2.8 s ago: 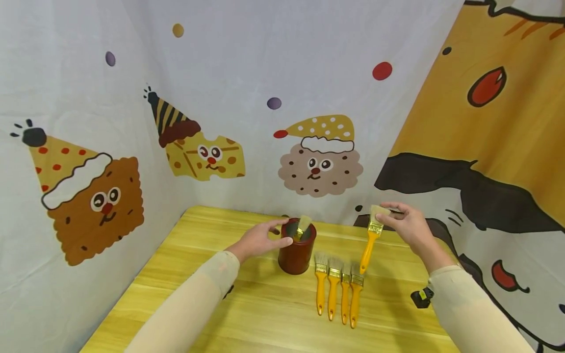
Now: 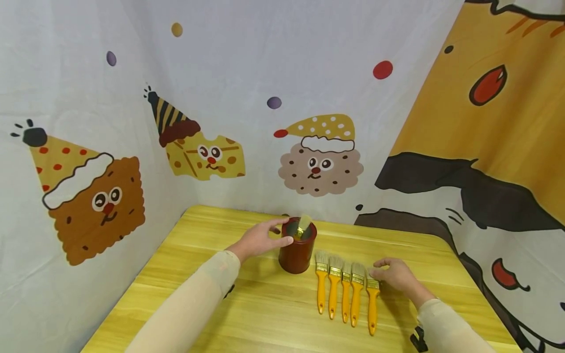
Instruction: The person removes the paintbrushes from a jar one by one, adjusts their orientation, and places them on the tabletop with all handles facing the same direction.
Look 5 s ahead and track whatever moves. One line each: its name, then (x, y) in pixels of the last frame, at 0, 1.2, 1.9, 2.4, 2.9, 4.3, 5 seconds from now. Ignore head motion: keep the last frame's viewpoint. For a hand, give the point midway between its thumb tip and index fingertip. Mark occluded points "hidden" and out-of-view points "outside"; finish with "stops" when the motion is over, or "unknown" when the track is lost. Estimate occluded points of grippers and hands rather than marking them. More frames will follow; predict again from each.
paintbrush with yellow handle: (373, 300) (372, 315) stops
right hand: (375, 270) (372, 253) (350, 230) (325, 221) (307, 220) (291, 222) (291, 221)

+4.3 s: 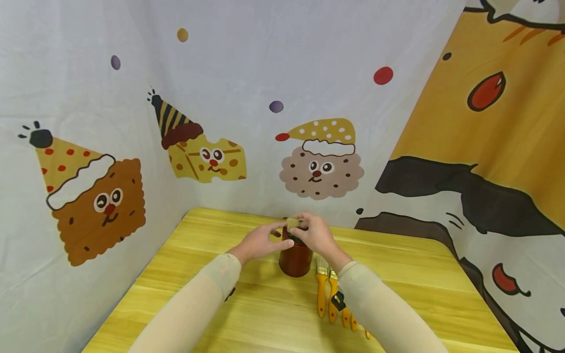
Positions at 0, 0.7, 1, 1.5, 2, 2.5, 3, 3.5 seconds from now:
narrow paintbrush with yellow handle: (292, 228) (292, 229) (296, 230) (313, 216) (344, 215) (374, 253) (387, 289) (385, 304)
right hand: (292, 225) (292, 224) (298, 218) (325, 197) (360, 195) (383, 228) (393, 263) (389, 277)

